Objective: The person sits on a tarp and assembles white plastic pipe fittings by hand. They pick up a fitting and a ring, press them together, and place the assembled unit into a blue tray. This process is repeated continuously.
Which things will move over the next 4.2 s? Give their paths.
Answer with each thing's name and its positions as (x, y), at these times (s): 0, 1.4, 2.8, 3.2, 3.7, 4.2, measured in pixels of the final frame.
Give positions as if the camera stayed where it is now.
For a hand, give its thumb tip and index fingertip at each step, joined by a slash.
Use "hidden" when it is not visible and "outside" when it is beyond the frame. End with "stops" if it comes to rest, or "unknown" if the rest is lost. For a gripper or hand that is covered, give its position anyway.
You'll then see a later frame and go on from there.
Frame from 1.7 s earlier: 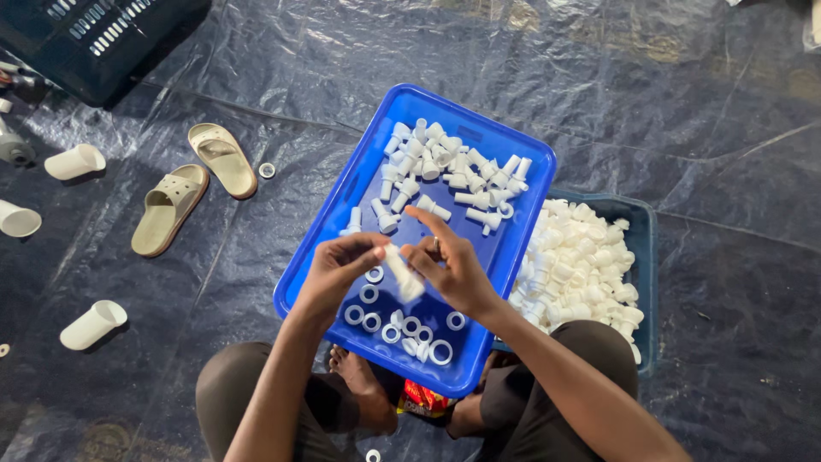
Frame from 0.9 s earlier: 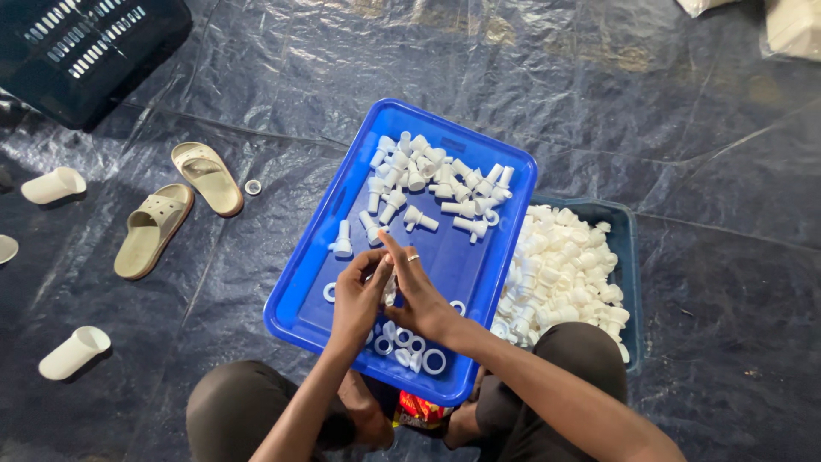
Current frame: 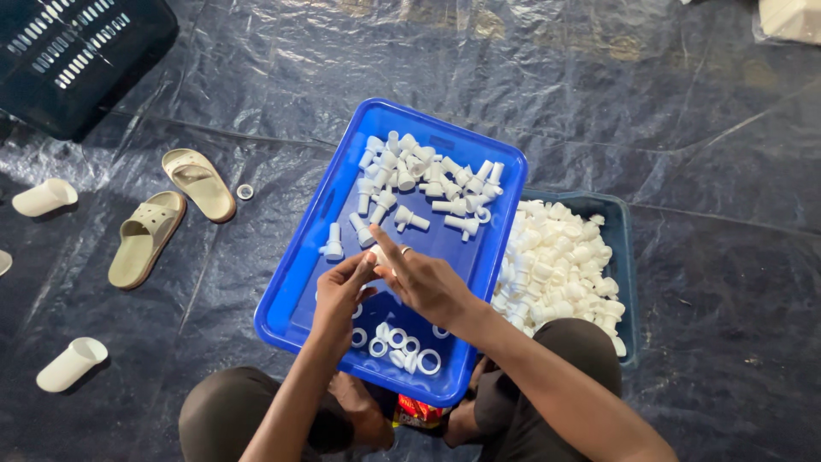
white plastic pipe fitting: (381, 258) (392, 251) (402, 273) (396, 274) (402, 274) (391, 256)
white plastic ring: hidden (381, 245) (383, 259) (383, 265) (384, 261) (382, 255)
right hand: (381, 276)/(378, 224) (398, 248)/(395, 209) (395, 250)/(383, 220) (398, 258)/(391, 214) (399, 250)/(386, 221) (389, 269)/(378, 223)

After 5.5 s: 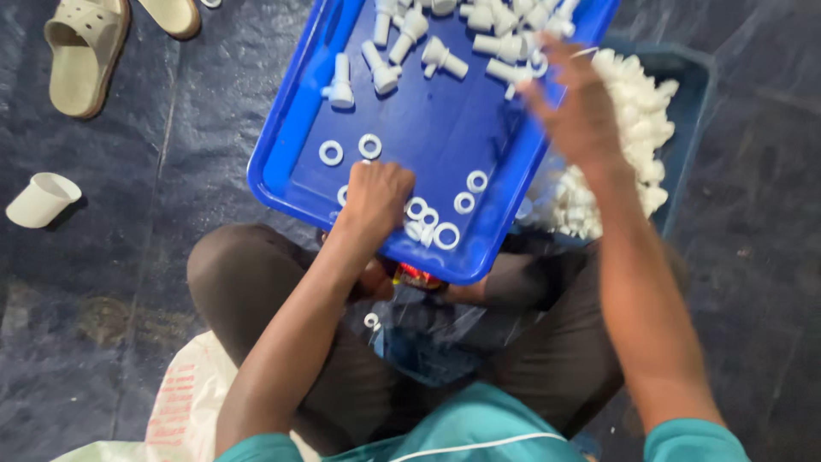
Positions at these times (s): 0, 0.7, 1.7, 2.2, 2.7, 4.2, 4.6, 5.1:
white plastic pipe fitting: (512, 74) (470, 114) (412, 149) (429, 152) (428, 153) (429, 159) (430, 160) (420, 162)
white plastic ring: hidden (402, 138) (382, 145) (399, 139) (399, 140) (402, 145) (399, 145) (391, 150)
left hand: (399, 199)/(401, 191) (400, 142)/(410, 123) (393, 137)/(402, 128) (393, 149)/(397, 127) (395, 143)/(398, 128) (387, 155)/(393, 132) (386, 155)/(387, 116) (367, 139)/(388, 139)
right hand: (522, 88)/(545, 38) (483, 127)/(470, 62) (424, 157)/(396, 104) (427, 149)/(440, 71) (422, 149)/(441, 68) (428, 163)/(445, 71) (438, 155)/(448, 68) (415, 193)/(453, 80)

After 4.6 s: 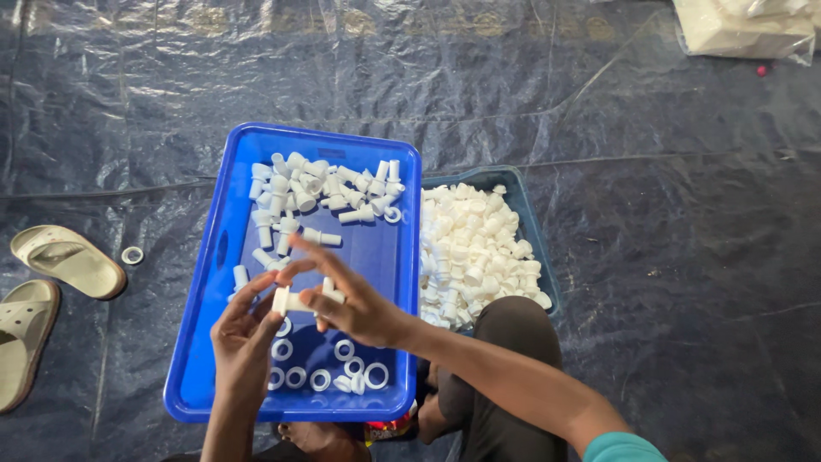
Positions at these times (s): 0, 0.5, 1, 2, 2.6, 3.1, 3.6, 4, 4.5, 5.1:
white plastic pipe fitting: (308, 302) (301, 306) (285, 304) (287, 301) (281, 301) (292, 291) (299, 296) (304, 291) (304, 291) (310, 290)
white plastic ring: (281, 300) (276, 307) (258, 303) (262, 299) (256, 303) (271, 296) (279, 302) (283, 297) (283, 298) (294, 295)
left hand: (278, 310)/(271, 280) (260, 304)/(282, 295) (241, 299)/(265, 293) (248, 299)/(266, 286) (239, 298)/(255, 281) (258, 297)/(275, 292) (264, 298)/(283, 291) (253, 294)/(280, 287) (264, 297)/(287, 288) (288, 308)/(284, 286)
right hand: (304, 298)/(293, 236) (297, 334)/(287, 249) (310, 268)/(302, 255) (301, 288)/(307, 321) (300, 324)/(307, 289) (303, 307)/(320, 286) (304, 313)/(320, 293) (312, 293)/(337, 297) (313, 291)/(328, 293) (314, 270)/(342, 296)

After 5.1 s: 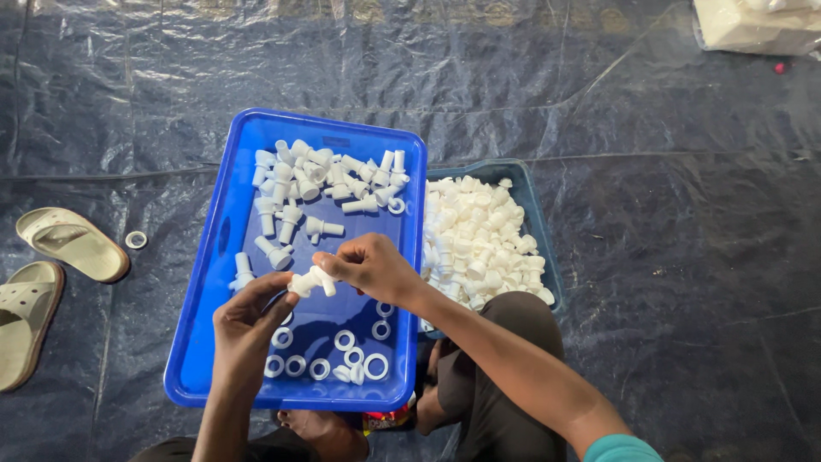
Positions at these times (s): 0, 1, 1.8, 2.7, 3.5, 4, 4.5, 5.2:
white plastic pipe fitting: (314, 280) (298, 277) (449, 219) hidden hidden hidden hidden hidden
white plastic ring: (298, 285) (273, 283) hidden hidden hidden hidden hidden hidden
white plastic pipe fitting: (322, 228) (322, 228) (322, 228) (342, 229) (302, 283) (306, 279) (306, 281) (313, 284)
white plastic ring: (285, 317) (285, 317) (285, 317) (303, 295) (281, 266) (290, 275) (299, 279) (296, 278)
left hand: (291, 297)/(288, 276) (261, 285)/(273, 270) (284, 319)/(268, 298) (320, 289)/(312, 275) (284, 262)/(285, 255) (302, 278)/(292, 260) (306, 281)/(296, 268) (293, 286)/(294, 270)
right hand: (319, 260)/(347, 287) (302, 294)/(303, 261) (447, 211)/(467, 195) (351, 268)/(342, 240) (299, 290)/(302, 271) (300, 288)/(306, 273) (313, 303)/(301, 271) (309, 270)/(307, 260)

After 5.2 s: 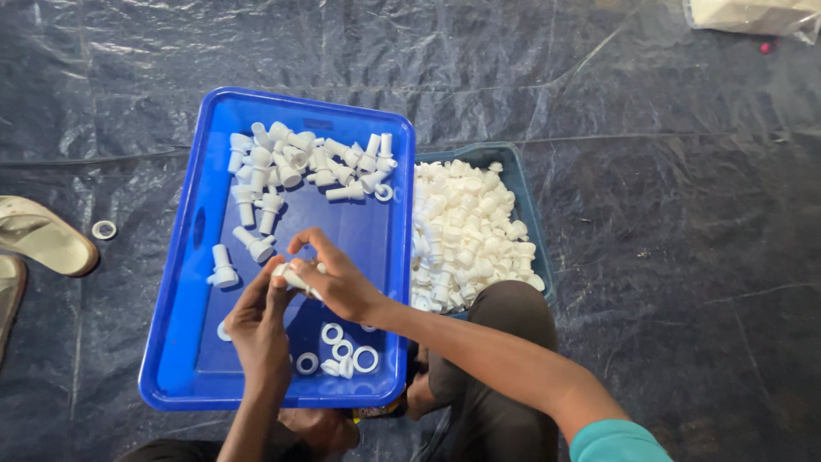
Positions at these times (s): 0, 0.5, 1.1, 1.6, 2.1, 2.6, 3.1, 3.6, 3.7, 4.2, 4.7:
white plastic pipe fitting: (300, 278) (301, 272) (298, 274) (331, 292) (321, 284) (290, 265) (288, 272) (276, 270) (283, 271) (273, 276) (290, 280)
white plastic ring: (282, 273) (284, 270) (279, 273) (313, 283) (304, 279) (267, 268) (265, 272) (253, 272) (259, 271) (250, 272) (269, 279)
left hand: (279, 280)/(280, 263) (276, 284)/(271, 259) (252, 288)/(261, 248) (297, 291)/(276, 254) (300, 288)/(306, 265) (261, 275)/(271, 258) (256, 278)/(267, 260) (244, 276)/(255, 258) (248, 276)/(259, 259) (237, 273)/(253, 255) (253, 276)/(273, 263)
right hand: (295, 264)/(293, 252) (300, 264)/(295, 246) (294, 264)/(284, 244) (331, 267)/(319, 255) (316, 256)/(310, 240) (314, 283)/(313, 265) (307, 284)/(309, 249) (304, 288)/(291, 248) (301, 286)/(319, 278) (293, 302)/(284, 260) (307, 298)/(322, 273)

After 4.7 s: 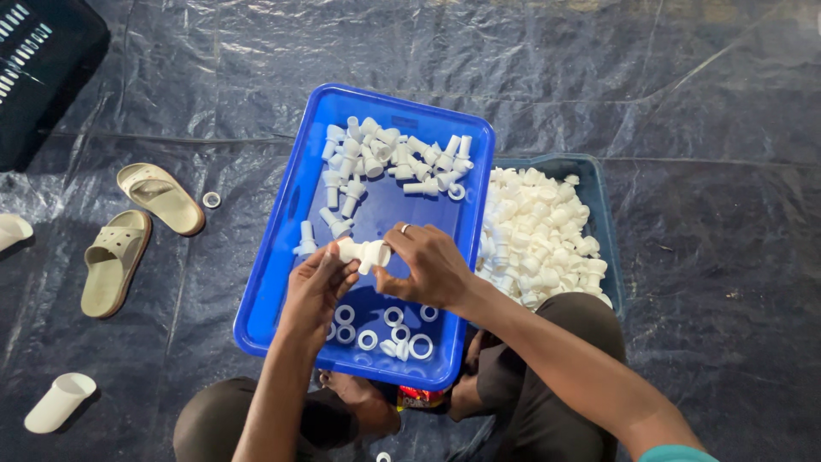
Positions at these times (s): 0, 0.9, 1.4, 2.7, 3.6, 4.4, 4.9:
white plastic pipe fitting: (422, 187) (422, 187) (422, 187) (422, 187) (415, 183) (391, 234) (354, 261)
white plastic ring: (393, 316) (393, 316) (393, 316) (393, 316) (394, 297) (372, 273) (344, 260)
left hand: (332, 246)/(349, 239) (319, 251)/(344, 237) (324, 247)/(341, 238) (333, 243)/(350, 228) (399, 299)/(394, 292) (370, 263)/(376, 258) (342, 253)/(346, 243)
right hand: (377, 271)/(393, 252) (372, 278)/(386, 268) (359, 289)/(367, 257) (375, 267)/(385, 280) (417, 227)/(409, 185) (396, 248)/(390, 224) (358, 277)/(352, 253)

